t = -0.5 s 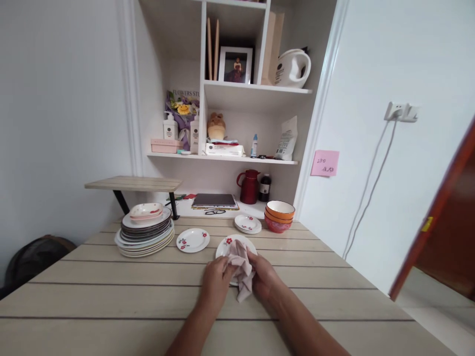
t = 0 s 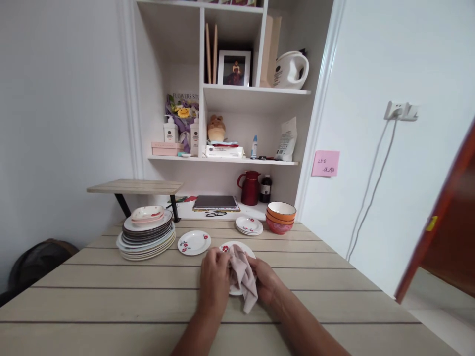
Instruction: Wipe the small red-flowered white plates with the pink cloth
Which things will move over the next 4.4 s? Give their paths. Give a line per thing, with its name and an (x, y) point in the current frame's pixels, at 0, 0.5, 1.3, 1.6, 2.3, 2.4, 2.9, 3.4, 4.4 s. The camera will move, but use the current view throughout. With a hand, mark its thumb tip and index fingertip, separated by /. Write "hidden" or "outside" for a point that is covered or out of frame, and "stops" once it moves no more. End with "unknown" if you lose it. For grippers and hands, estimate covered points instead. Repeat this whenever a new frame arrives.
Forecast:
small red-flowered white plate: (237, 267) (237, 259) (237, 263) (237, 262) (231, 260) (233, 271) (231, 261) (235, 258) (242, 254)
pink cloth: (243, 275) (247, 273) (233, 257) (238, 265) (243, 269) (238, 259) (245, 268) (247, 268) (248, 257)
left hand: (224, 263)/(230, 260) (249, 282)/(244, 255) (227, 267)/(233, 256) (232, 271)/(239, 262) (237, 270)/(242, 256) (232, 265)/(235, 249) (238, 269)/(242, 255) (234, 269)/(239, 257) (253, 302)/(255, 271)
right hand: (240, 254)/(236, 260) (246, 248)/(236, 255) (247, 247)/(235, 251) (249, 246)/(237, 253) (246, 246)/(234, 254) (242, 248)/(231, 255) (246, 247)/(233, 254) (249, 246)/(236, 251) (255, 246)/(237, 250)

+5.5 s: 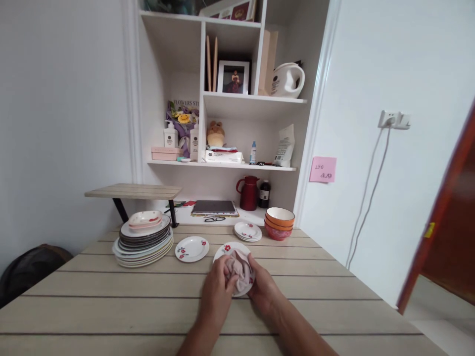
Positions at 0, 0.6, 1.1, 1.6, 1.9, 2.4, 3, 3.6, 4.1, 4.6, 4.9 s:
pink cloth: (238, 270) (242, 276) (234, 275) (232, 273) (237, 270) (237, 272) (237, 266) (237, 267) (225, 261) (224, 261) (238, 269)
left hand: (231, 275)/(230, 258) (240, 290)/(241, 271) (231, 278)/(231, 272) (221, 270)/(224, 267) (238, 282)/(236, 264) (233, 284)/(234, 265) (231, 276)/(235, 264) (232, 278)/(237, 268) (228, 273)/(226, 265) (222, 266)/(220, 257) (234, 278)/(236, 269)

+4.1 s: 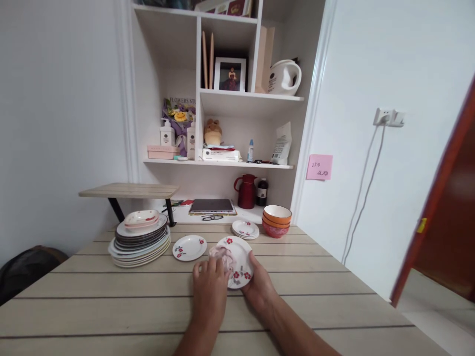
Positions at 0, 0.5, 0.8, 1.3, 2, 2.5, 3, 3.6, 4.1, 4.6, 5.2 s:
small red-flowered white plate: (233, 262) (224, 271) (230, 266) (232, 266) (233, 264) (232, 266) (227, 269) (226, 270) (226, 270) (229, 266) (227, 263)
pink cloth: (222, 259) (221, 260) (235, 267) (227, 262) (233, 268) (226, 262) (221, 258) (229, 262) (235, 267) (237, 264) (242, 276)
left hand: (225, 271)/(223, 263) (219, 264)/(217, 255) (231, 276)/(233, 267) (228, 273)/(226, 262) (233, 277)/(231, 268) (225, 271)/(223, 265) (220, 267)/(220, 257) (221, 268)/(224, 256) (228, 271)/(227, 263) (226, 271)/(230, 257) (232, 278)/(237, 258)
right hand: (246, 251)/(233, 252) (237, 255)/(224, 259) (242, 252)/(230, 256) (244, 253)/(229, 256) (244, 252)/(230, 256) (244, 252)/(230, 255) (239, 254)/(226, 257) (238, 254)/(226, 258) (238, 254)/(225, 258) (241, 252)/(228, 255) (241, 252)/(229, 259)

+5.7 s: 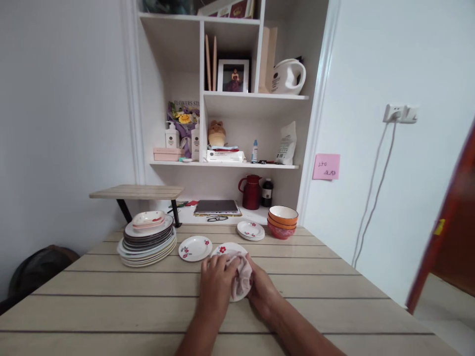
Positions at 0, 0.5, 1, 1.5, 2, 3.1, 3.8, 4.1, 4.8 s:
small red-flowered white plate: (231, 271) (232, 270) (237, 265) (236, 268) (234, 268) (231, 267) (232, 273) (223, 267) (222, 266)
pink cloth: (240, 275) (247, 276) (246, 275) (241, 269) (240, 268) hidden (229, 269) (234, 266) (222, 279)
left hand: (233, 271)/(240, 260) (236, 274)/(243, 267) (236, 274)/(241, 270) (227, 270)/(229, 265) (229, 267)/(224, 251) (221, 257)/(233, 251) (222, 259)/(236, 256) (213, 256)/(229, 250) (215, 257)/(227, 257)

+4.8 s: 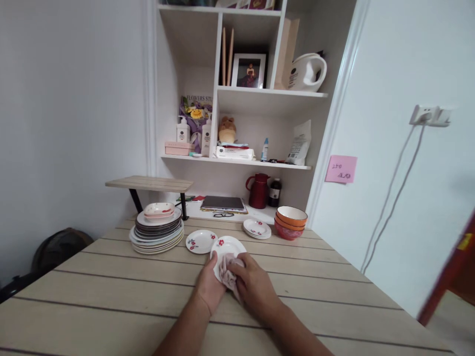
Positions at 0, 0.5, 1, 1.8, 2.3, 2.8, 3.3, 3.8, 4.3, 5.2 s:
small red-flowered white plate: (229, 260) (235, 267) (237, 268) (235, 266) (233, 266) (235, 268) (237, 269) (241, 271) (238, 266) (239, 270)
pink cloth: (229, 272) (239, 260) (238, 257) (234, 276) (237, 266) (240, 262) (238, 259) (236, 265) (231, 272) (237, 261)
left hand: (223, 251)/(235, 252) (229, 253)/(239, 250) (229, 254)/(237, 250) (224, 251)/(239, 253) (224, 251)/(241, 253) (225, 251)/(240, 251) (229, 251)/(240, 250) (234, 255)/(240, 250) stops
right hand: (240, 276)/(227, 269) (246, 264)/(235, 257) (246, 265)/(234, 256) (246, 279)/(233, 271) (248, 271)/(237, 262) (250, 265)/(240, 256) (246, 259)/(239, 250) (247, 266)/(232, 248) (234, 274)/(225, 260) (244, 265)/(232, 257)

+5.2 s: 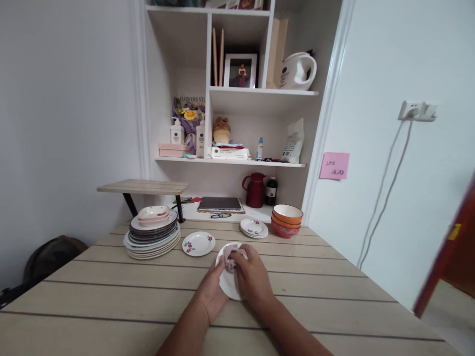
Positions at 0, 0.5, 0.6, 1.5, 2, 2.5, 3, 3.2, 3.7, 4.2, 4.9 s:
pink cloth: (233, 262) (225, 271) (232, 259) (232, 269) (234, 270) (234, 264) (239, 261) (235, 277) (240, 267) (239, 260) (240, 263)
right hand: (240, 266)/(228, 258) (236, 271)/(224, 264) (241, 264)/(229, 256) (242, 276)/(232, 270) (244, 271)/(234, 264) (244, 268)/(235, 261) (247, 263)/(238, 255) (242, 273)/(234, 267) (248, 266)/(241, 260) (248, 260)/(238, 251) (248, 262)/(239, 254)

